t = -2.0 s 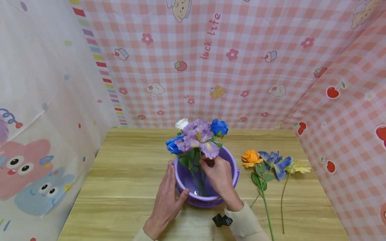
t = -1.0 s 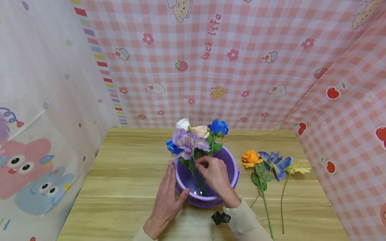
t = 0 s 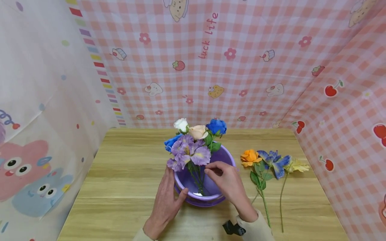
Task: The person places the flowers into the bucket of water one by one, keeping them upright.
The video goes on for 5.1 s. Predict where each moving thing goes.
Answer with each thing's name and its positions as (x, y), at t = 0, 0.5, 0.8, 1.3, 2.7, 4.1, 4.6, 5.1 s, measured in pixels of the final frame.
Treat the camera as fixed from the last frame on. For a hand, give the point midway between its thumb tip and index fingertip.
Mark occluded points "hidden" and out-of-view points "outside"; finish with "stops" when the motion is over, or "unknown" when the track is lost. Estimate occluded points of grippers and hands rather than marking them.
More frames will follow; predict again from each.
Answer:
yellow iris flower: (293, 167) (293, 167) (293, 167) (293, 167) (293, 167) (295, 166) (302, 161) (307, 150)
left hand: (179, 173) (179, 173) (178, 173) (177, 174) (192, 196) stops
right hand: (204, 167) (225, 164) (245, 164) (269, 169) (283, 177) (282, 182) (289, 176) (291, 167)

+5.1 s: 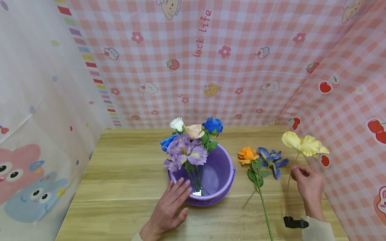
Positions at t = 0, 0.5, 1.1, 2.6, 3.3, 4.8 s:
yellow iris flower: (303, 147) (304, 139) (299, 127) (250, 111) (227, 126) (213, 131)
right hand: (287, 164) (285, 157) (278, 148) (234, 137) (219, 148) (210, 152)

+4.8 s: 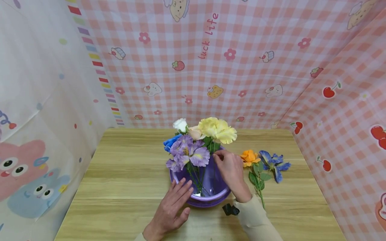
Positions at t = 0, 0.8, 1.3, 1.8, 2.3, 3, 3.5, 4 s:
yellow iris flower: (216, 133) (227, 135) stops
right hand: (212, 153) (230, 155) (254, 159) (264, 165) (266, 170) (263, 175) stops

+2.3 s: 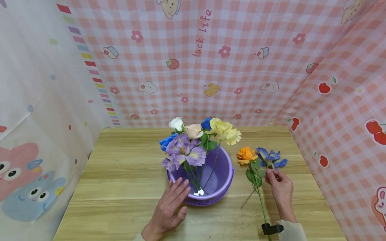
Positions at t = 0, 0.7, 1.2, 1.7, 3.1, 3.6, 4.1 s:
blue iris flower: (270, 161) (270, 162) (270, 161) (270, 161) (294, 147) (298, 141) (300, 134)
right hand: (263, 167) (260, 172) (259, 174) (259, 174) (273, 160) (277, 155) (276, 150)

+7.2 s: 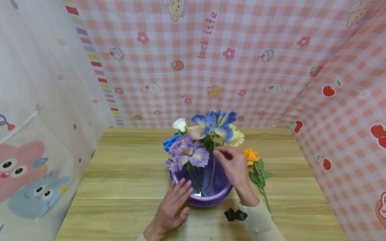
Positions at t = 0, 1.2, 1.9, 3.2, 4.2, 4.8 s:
blue iris flower: (215, 129) (219, 133) (241, 134) (231, 138) (234, 148) (234, 148)
right hand: (212, 149) (215, 151) (228, 150) (225, 152) (248, 164) (260, 169)

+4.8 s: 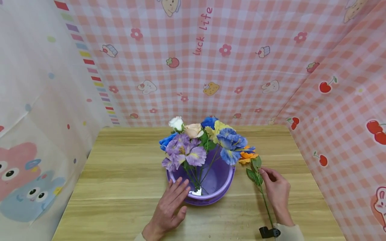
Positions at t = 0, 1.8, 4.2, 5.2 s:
orange rose: (255, 173) (256, 173) (273, 155) (282, 147)
right hand: (258, 167) (256, 179) (267, 161) (272, 154)

